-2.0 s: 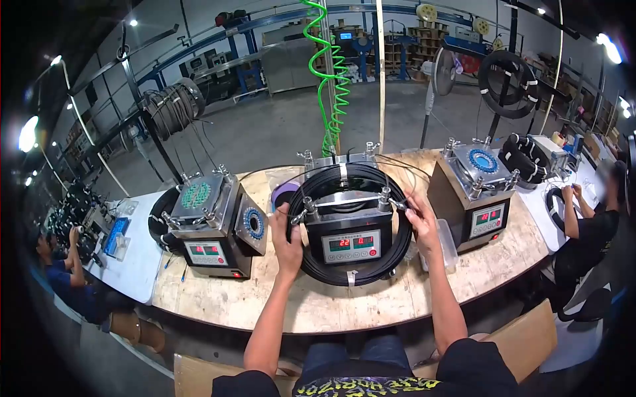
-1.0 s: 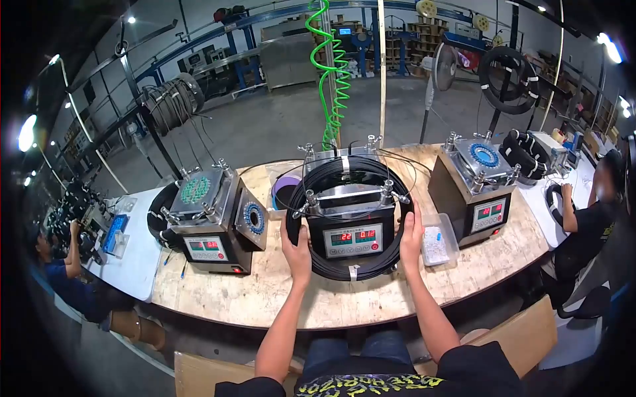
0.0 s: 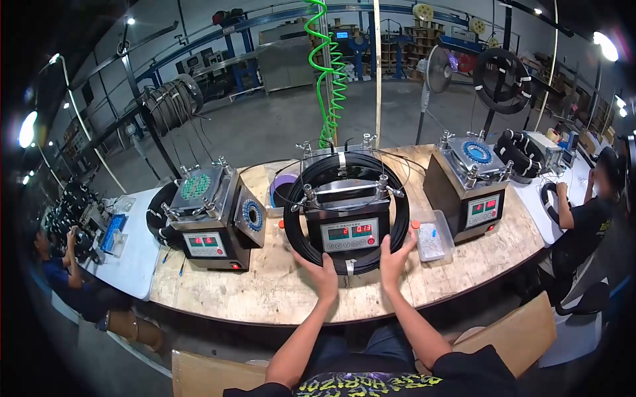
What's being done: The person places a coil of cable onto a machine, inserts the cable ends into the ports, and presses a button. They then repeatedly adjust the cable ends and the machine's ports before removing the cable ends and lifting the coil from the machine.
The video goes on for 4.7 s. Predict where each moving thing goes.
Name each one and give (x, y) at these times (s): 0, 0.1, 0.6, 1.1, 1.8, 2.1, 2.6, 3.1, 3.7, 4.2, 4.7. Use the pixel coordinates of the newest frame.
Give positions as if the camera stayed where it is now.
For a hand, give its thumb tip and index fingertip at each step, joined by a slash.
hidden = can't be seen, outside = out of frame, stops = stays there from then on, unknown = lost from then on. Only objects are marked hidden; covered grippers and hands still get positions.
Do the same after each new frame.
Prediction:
left hand: (325, 256)/(290, 246) (324, 255)/(289, 246) (309, 241)/(285, 235) (283, 200)/(294, 205) (322, 178)/(313, 159) (320, 180)/(313, 159) (310, 189)/(312, 173) (311, 192)/(310, 173) (306, 197)/(295, 180) (278, 188)/(290, 174) (300, 155)/(304, 150)
right hand: (390, 237)/(407, 227) (404, 222)/(412, 216) (409, 190)/(397, 195) (409, 190)/(398, 185) (372, 173)/(377, 156) (374, 173)/(379, 156) (388, 178)/(387, 162) (390, 177)/(386, 161) (391, 196)/(404, 173) (389, 186)/(397, 166) (386, 143)/(372, 142)

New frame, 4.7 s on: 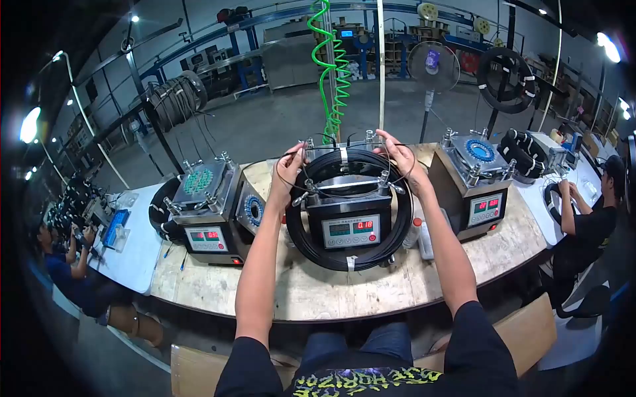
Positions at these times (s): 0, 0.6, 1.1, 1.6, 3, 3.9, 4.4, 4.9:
left hand: (302, 150)/(306, 146) (289, 157)/(296, 155) (289, 191)/(295, 183) (294, 211)/(286, 200) (326, 252)/(290, 239) (284, 195)/(298, 201) (298, 166)/(299, 152) (318, 176)/(311, 161)
right hand: (388, 139)/(375, 138) (390, 150)/(378, 152) (408, 175)/(395, 169) (407, 201)/(406, 187) (411, 185)/(402, 184) (411, 186)/(398, 190) (392, 165)/(386, 156) (389, 164)/(388, 156)

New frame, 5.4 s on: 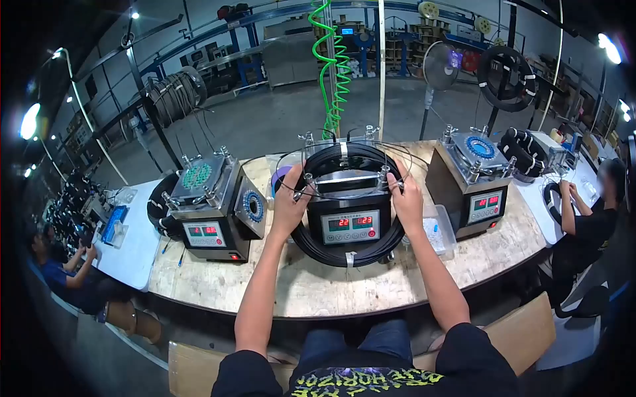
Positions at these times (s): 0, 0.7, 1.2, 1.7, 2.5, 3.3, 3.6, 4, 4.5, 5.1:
left hand: (314, 185)/(301, 161) (308, 193)/(294, 179) (310, 233)/(284, 218) (313, 236)/(284, 222) (327, 247)/(290, 237) (317, 224)/(281, 212) (309, 183)/(296, 165) stops
right hand: (389, 174)/(398, 159) (398, 205)/(411, 184) (398, 207)/(413, 189) (382, 241)/(410, 225) (396, 209)/(413, 197) (391, 178)/(402, 165) (392, 177)/(402, 165) (393, 184)/(400, 166) (387, 169)/(386, 148) (375, 164)/(377, 146)

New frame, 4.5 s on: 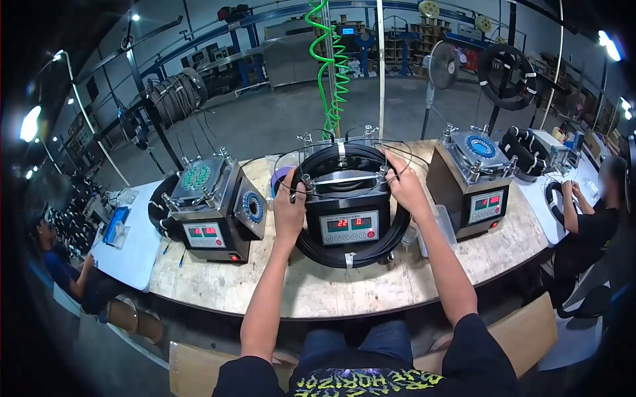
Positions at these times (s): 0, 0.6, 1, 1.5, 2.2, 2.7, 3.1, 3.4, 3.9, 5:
left hand: (302, 183)/(294, 167) (303, 184)/(294, 166) (310, 187)/(300, 154) (319, 160)/(304, 150) (307, 183)/(300, 164) (299, 198)/(289, 179) (301, 222)/(285, 203) (304, 228)/(285, 210) (309, 189)/(296, 168) (312, 179)/(311, 164)
right hand: (385, 169)/(384, 148) (373, 164)/(375, 146) (375, 163)/(380, 142) (375, 164)/(385, 143) (382, 178)/(393, 156) (400, 199)/(406, 175) (399, 196)/(407, 176) (392, 170)/(390, 152) (391, 166)/(389, 155) (371, 125)/(371, 121)

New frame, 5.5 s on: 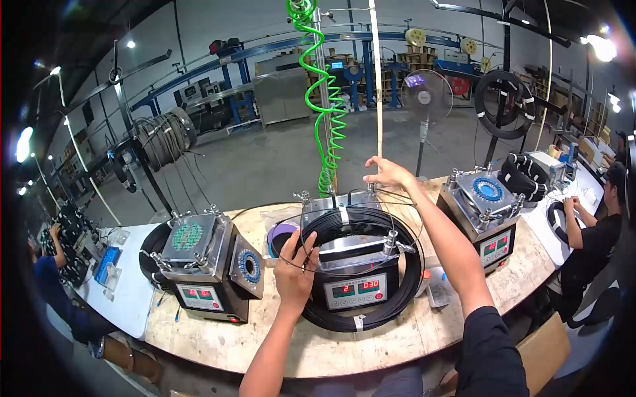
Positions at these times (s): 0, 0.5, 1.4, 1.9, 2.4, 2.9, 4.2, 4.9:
left hand: (315, 250)/(313, 235) (312, 251)/(309, 234) (294, 188)/(302, 187) (294, 189)/(301, 192) (307, 183)/(314, 186) (299, 220)/(305, 208) (307, 270)/(299, 262) (329, 265)/(319, 240)
right hand: (364, 178)/(369, 165) (369, 179)/(365, 171) (407, 232)/(404, 220) (406, 234)/(405, 222) (408, 246)/(410, 231) (409, 248)/(409, 229) (407, 228)/(402, 219) (407, 239)/(407, 234)

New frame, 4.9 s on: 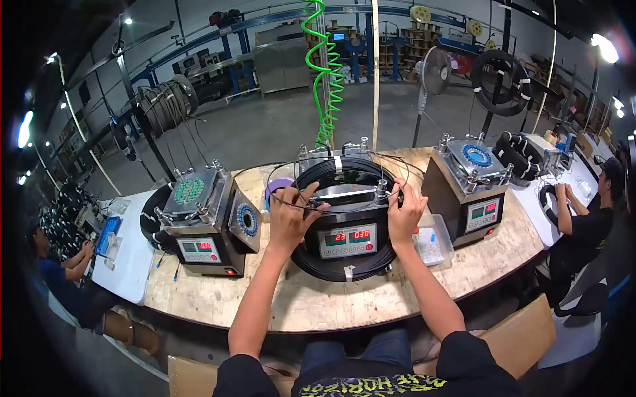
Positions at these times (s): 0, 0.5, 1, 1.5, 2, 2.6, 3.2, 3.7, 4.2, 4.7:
left hand: (322, 209)/(314, 183) (326, 207)/(310, 175) (325, 208)/(308, 175) (325, 207)/(309, 174) (325, 208)/(309, 176) (307, 206)/(294, 184) (323, 141)/(315, 136) (326, 151)/(327, 149) (325, 155)/(326, 145) (291, 188)/(290, 169)
right hand: (396, 189)/(396, 185) (391, 203)/(400, 191) (380, 200)/(396, 186) (372, 226)/(368, 216) (344, 150)/(338, 140) (346, 154)/(342, 149) (345, 137)/(352, 137) (342, 142)/(348, 139) (344, 142)/(349, 138) (372, 149)/(378, 142)

